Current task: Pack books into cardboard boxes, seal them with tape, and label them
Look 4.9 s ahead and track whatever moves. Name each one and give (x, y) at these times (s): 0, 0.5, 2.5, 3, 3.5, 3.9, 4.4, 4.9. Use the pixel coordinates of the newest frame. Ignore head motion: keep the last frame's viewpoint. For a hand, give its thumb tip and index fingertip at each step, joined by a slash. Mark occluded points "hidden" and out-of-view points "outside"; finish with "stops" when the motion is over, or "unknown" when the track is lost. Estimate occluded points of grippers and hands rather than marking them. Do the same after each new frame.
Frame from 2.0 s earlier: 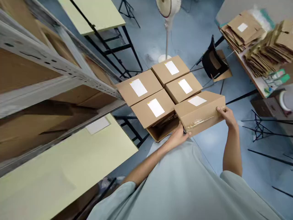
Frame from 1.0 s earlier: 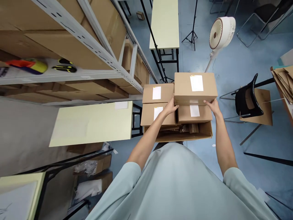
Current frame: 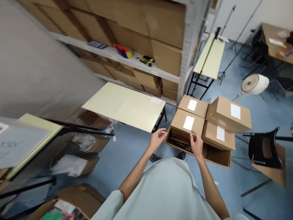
left hand: (167, 133)/(166, 130) (71, 152)/(75, 147) unknown
right hand: (191, 134)/(190, 132) (88, 137)/(93, 133) outside outside outside outside outside (48, 94)/(61, 97)

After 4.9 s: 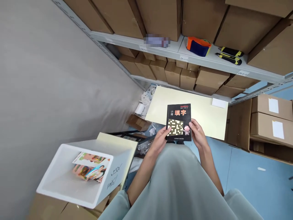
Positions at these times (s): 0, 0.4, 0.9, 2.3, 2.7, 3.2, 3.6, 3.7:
black crossword book: (179, 122) (174, 104) (160, 95) (157, 97) (159, 97) (162, 95) (158, 100) (157, 100)
left hand: (172, 127)/(175, 126) (170, 110)/(173, 110) (161, 109)/(162, 98) (150, 98)/(157, 98) (154, 102)/(161, 104) (162, 108)/(167, 105) (153, 99)/(159, 97) (152, 100)/(160, 103)
right hand: (188, 122)/(185, 120) (186, 111)/(188, 106) (166, 99)/(168, 101) (167, 101)/(167, 107) (170, 103)/(169, 107) (157, 104)/(165, 100) (165, 103)/(167, 102) (165, 103)/(166, 102)

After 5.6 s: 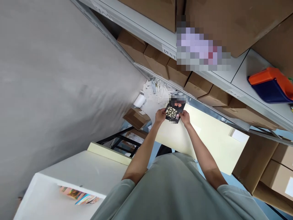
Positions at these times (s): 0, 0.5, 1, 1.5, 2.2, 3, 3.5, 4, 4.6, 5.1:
black crossword book: (174, 111) (173, 108) (173, 108) (173, 108) (173, 108) (173, 108) (173, 108) (173, 108) (174, 110) (187, 113)
translucent white foam wrap: (168, 131) (174, 133) (172, 131) (188, 139) (211, 160) (201, 148) (203, 145) (195, 143) stops
left hand: (165, 112)/(167, 109) (156, 121)/(157, 120) (155, 122)/(155, 124) (166, 133)/(165, 134) (197, 154)/(197, 154) (204, 148)/(203, 146) (204, 151)/(204, 147) (169, 124)/(170, 121) (168, 110)/(167, 108) (188, 117)/(186, 114)
right hand: (179, 111)/(179, 112) (198, 135)/(199, 137) (193, 136)/(193, 139) (220, 149)/(220, 151) (279, 194)/(265, 189) (235, 158)/(233, 160) (238, 156)/(234, 154) (183, 131)/(181, 130) (177, 122)/(177, 121) (186, 129)/(185, 129)

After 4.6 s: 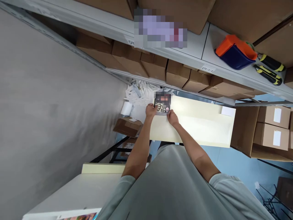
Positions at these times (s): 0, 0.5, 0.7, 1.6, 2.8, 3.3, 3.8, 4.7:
black crossword book: (162, 104) (175, 102) (200, 122) (222, 136) (227, 136) (218, 133) (213, 131) (215, 129)
translucent white foam wrap: (190, 128) (190, 128) (190, 128) (190, 128) (200, 132) (202, 131) (198, 129) (198, 128)
left hand: (156, 106)/(154, 104) (175, 105)/(173, 103) (201, 122)/(198, 122) (219, 137)/(218, 137) (225, 139)/(225, 136) (212, 130)/(210, 129) (207, 129)/(207, 129) (209, 126)/(210, 125)
right hand: (168, 114)/(168, 113) (178, 118)/(178, 119) (213, 126)/(206, 127) (227, 139)/(226, 137) (238, 137)/(236, 137) (225, 135)/(222, 134) (218, 133)/(217, 132) (225, 128)/(223, 128)

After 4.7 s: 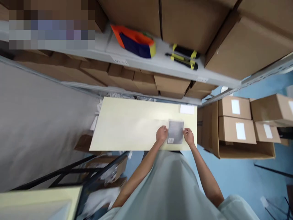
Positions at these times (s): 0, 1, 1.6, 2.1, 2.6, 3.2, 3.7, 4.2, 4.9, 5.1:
translucent white foam wrap: (153, 133) (153, 133) (153, 133) (153, 133) (147, 133) (146, 135) (146, 135) (148, 134) (174, 133) (174, 133)
yellow and black utility knife: (183, 61) (180, 74) (182, 129) (172, 126) (171, 125) (169, 126) (169, 141) (167, 155) (185, 70) (182, 58)
left hand: (166, 129)/(168, 127) (177, 88)/(177, 87) (171, 134)/(169, 132) (168, 133)/(168, 134) (165, 120)/(164, 123) (166, 121)/(164, 122) (166, 121)/(163, 121) (168, 123)/(165, 120) (184, 79)/(187, 80) (183, 71)/(186, 72)
right hand: (184, 129)/(184, 129) (183, 80)/(183, 75) (179, 133)/(182, 129) (170, 129)/(174, 125) (170, 129)/(172, 125) (169, 132)/(170, 127) (170, 149)/(170, 143) (169, 163)/(169, 157) (190, 79)/(190, 75) (189, 64)/(186, 61)

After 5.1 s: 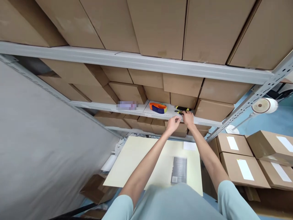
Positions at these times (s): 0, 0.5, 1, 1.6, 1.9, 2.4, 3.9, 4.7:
black crossword book: (179, 170) (179, 170) (183, 168) (183, 168) (182, 169) (181, 169) (117, 170) (133, 169)
translucent white foam wrap: (178, 170) (178, 170) (182, 168) (181, 168) (181, 169) (181, 169) (117, 171) (132, 170)
yellow and black utility knife: (180, 112) (186, 114) stops
left hand: (180, 120)/(181, 120) (171, 163)/(174, 163) (177, 169)/(175, 170) (174, 173)/(176, 173) (173, 173)/(174, 173) (174, 169)/(173, 168) (122, 168)/(127, 167) (128, 166)/(132, 161)
right hand: (183, 115)/(183, 113) (191, 147)/(190, 145) (189, 170)/(190, 168) (188, 169)/(189, 168) (187, 167)/(189, 168) (183, 167)/(184, 168) (120, 171)/(126, 169) (139, 167)/(147, 171)

